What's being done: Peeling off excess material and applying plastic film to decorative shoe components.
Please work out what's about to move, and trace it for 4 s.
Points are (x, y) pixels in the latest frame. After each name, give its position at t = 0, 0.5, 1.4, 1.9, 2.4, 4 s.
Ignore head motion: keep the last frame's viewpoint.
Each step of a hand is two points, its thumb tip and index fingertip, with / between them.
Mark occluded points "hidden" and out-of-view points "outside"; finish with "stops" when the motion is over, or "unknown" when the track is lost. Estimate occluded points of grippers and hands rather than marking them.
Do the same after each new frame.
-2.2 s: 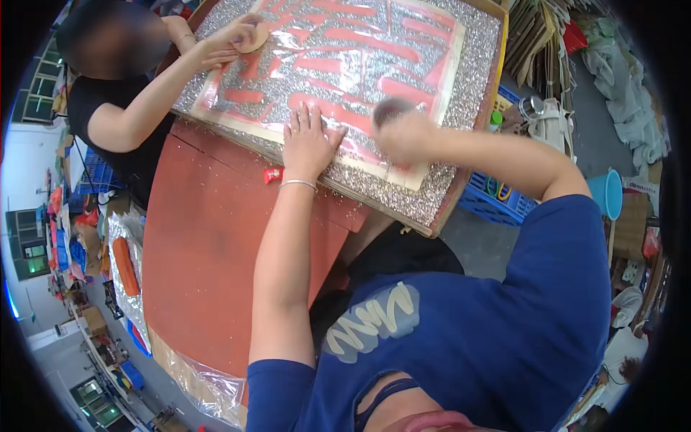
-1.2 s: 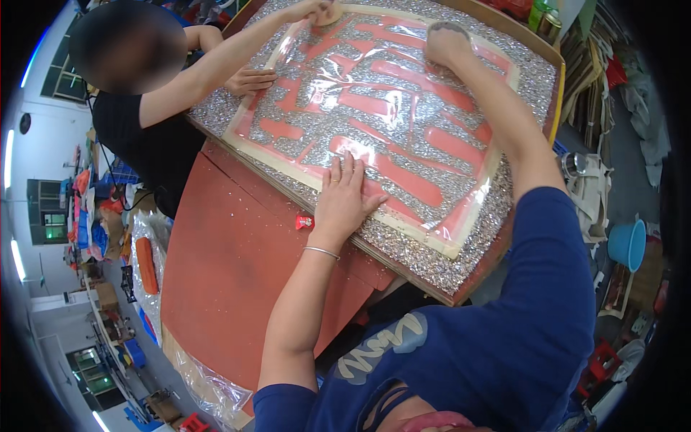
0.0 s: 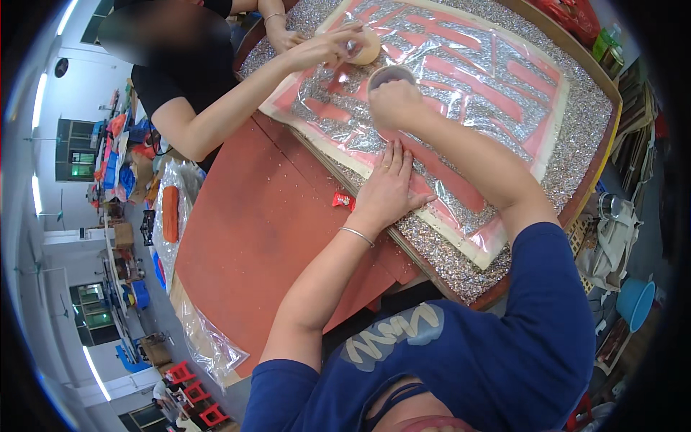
roll of tape: (392, 81) (491, 50) (604, 99) (599, 110) stops
pink stencil with taped border: (426, 113) (426, 113) (426, 113) (426, 113) (439, 113) (406, 133)
clear film with rhinestone shapes: (426, 113) (426, 113) (426, 113) (426, 113) (439, 113) (406, 133)
left hand: (430, 197)/(405, 149) (427, 195)/(400, 146) (430, 187)/(406, 143) (431, 178)/(407, 139) unknown
right hand: (382, 111)/(385, 108) (473, 74)/(477, 74) (573, 91)/(576, 93) (550, 88)/(550, 91) (560, 86)/(563, 89) (529, 61)/(522, 33)

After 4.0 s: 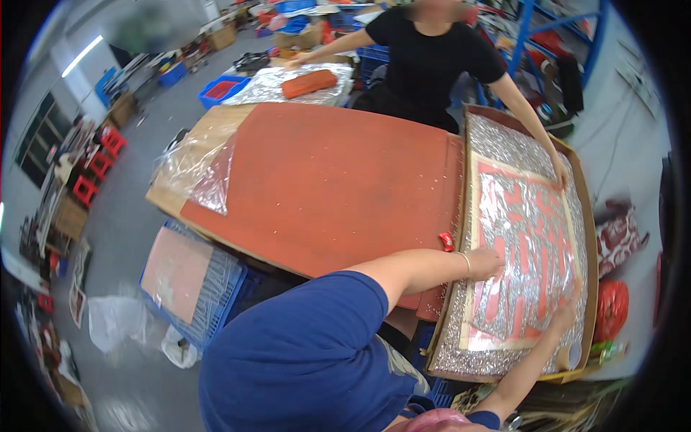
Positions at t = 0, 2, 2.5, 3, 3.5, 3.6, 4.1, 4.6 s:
pink stencil with taped border: (520, 254) (596, 247) (389, 152) (344, 189) (345, 194) (345, 192) (345, 194) (364, 187)
clear film with rhinestone shapes: (520, 254) (594, 240) (387, 153) (339, 187) (333, 190) (332, 187) (332, 188) (311, 203)
left hand: (491, 280)/(503, 266) (658, 230)/(656, 221) (292, 112)/(290, 125) (258, 227)/(255, 229) (243, 224)/(254, 231) (233, 221)/(256, 230) (253, 229)/(257, 233) (252, 236)/(248, 233)
right hand: (567, 301)/(580, 288) (550, 315)/(565, 307) (448, 252)/(449, 226) (370, 270)/(388, 237) (257, 246)/(259, 232) (253, 242)/(255, 231) (262, 229)/(264, 230) (395, 176)/(390, 173)

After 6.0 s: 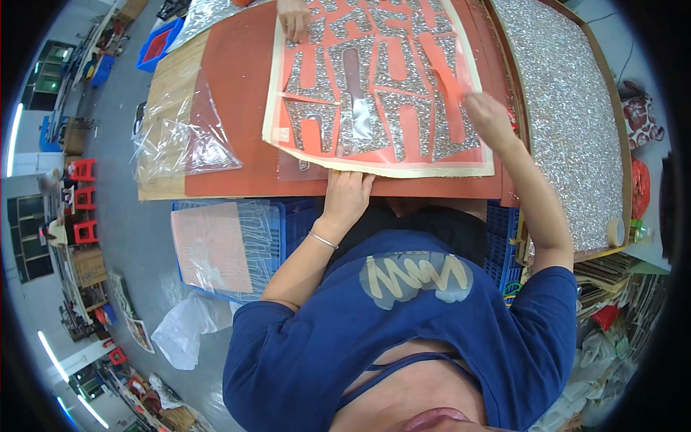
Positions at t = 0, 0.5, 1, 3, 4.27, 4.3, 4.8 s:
pink stencil with taped border: (373, 86) (376, 84) (378, 83) (412, 37) (366, 75) (364, 77) (359, 87)
long pink cutout strip: (445, 78) (442, 94) (464, 68) hidden (489, 57) stops
left hand: (371, 175)/(365, 160) (387, 187)/(385, 172) (382, 183)/(381, 174) (366, 180)/(364, 169) (426, 164)/(419, 151) (424, 168)/(418, 154) (416, 160)/(410, 147)
right hand: (471, 106)/(469, 102) (464, 142)/(458, 135) (495, 85)/(491, 76) (502, 77)/(497, 76) (505, 149)/(500, 146) (496, 166)/(493, 163) (392, 89)/(391, 89)

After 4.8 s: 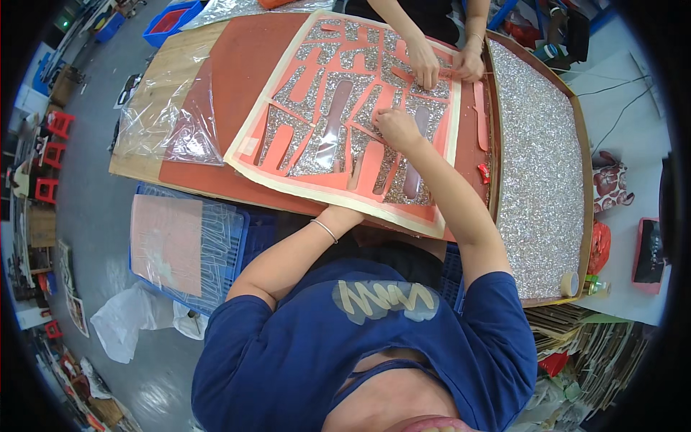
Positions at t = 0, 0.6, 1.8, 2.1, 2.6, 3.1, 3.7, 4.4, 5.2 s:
pink stencil with taped border: (351, 117) (355, 118) (359, 102) (352, 113) (355, 116) (354, 115) (361, 111) (357, 108) (365, 110)
left hand: (390, 196)/(386, 183) (390, 175)/(387, 165) (307, 125)/(298, 110) (312, 123)/(300, 111) (314, 125)/(301, 114) (311, 123)/(299, 114) (311, 126)/(301, 117) (299, 128)/(291, 117) (320, 130)/(307, 111)
right hand: (381, 126)/(380, 125) (387, 114)/(387, 113) (411, 174)/(400, 166) (315, 105)/(315, 102) (315, 100)/(315, 99) (314, 104)/(315, 99) (318, 100)/(319, 99) (316, 101)/(316, 100) (314, 74)/(316, 72)

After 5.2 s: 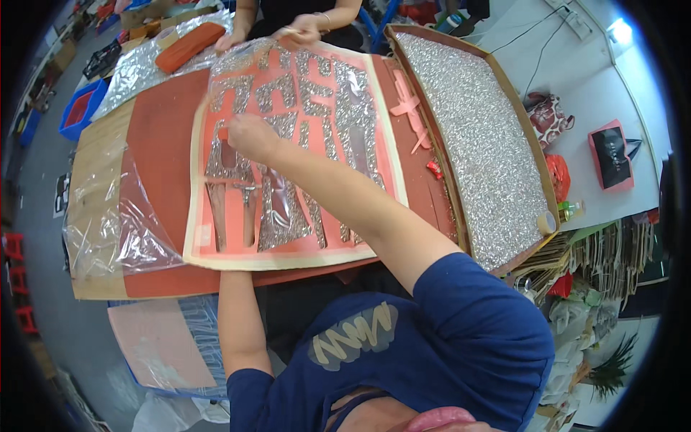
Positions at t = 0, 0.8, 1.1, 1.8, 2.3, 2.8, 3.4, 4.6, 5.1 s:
pink stencil with taped border: (294, 157) (291, 156) (284, 142) (429, 78) (408, 45) (424, 31) (343, 107) (428, 110) (513, 140)
left hand: (258, 195)/(238, 181) (246, 198)/(223, 185) (236, 191)/(211, 180) (286, 199)/(242, 175) (382, 182)/(356, 147) (383, 168)/(367, 152) (371, 155)/(364, 142) (376, 140)/(368, 121) (373, 149)/(364, 138)
right hand: (231, 139)/(232, 136) (263, 266)/(240, 231) (270, 228)/(229, 206) (534, 32)/(521, 26) outside unknown

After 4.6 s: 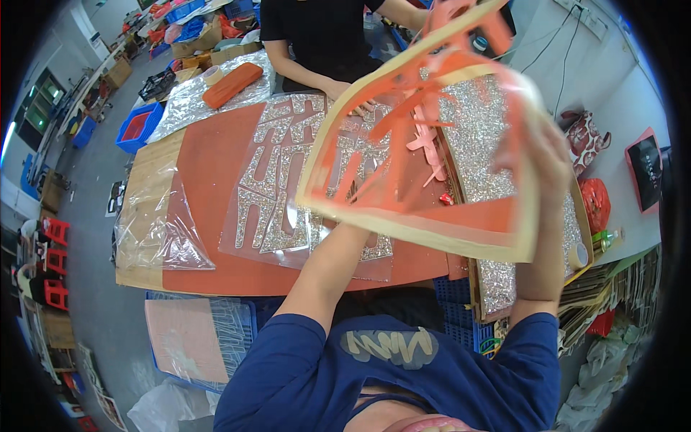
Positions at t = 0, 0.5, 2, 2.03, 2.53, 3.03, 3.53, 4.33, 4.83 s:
pink stencil with taped border: (426, 146) (545, 173) (481, 191) stops
left hand: (403, 175)/(398, 156) (400, 183)/(393, 172) (352, 313)/(351, 307) (353, 311)/(352, 306) (337, 287)/(335, 283) (343, 288)/(335, 271) (357, 301)/(344, 264) (372, 293)/(359, 261) (377, 296)/(368, 260)
right hand: (526, 117)/(506, 99) (620, 190)/(620, 188) (500, 286)/(501, 282) (500, 287)/(501, 282) (366, 272)/(364, 267) (381, 268)/(372, 258) (499, 281)/(500, 279) (373, 265)/(367, 256) (494, 265)/(495, 261)

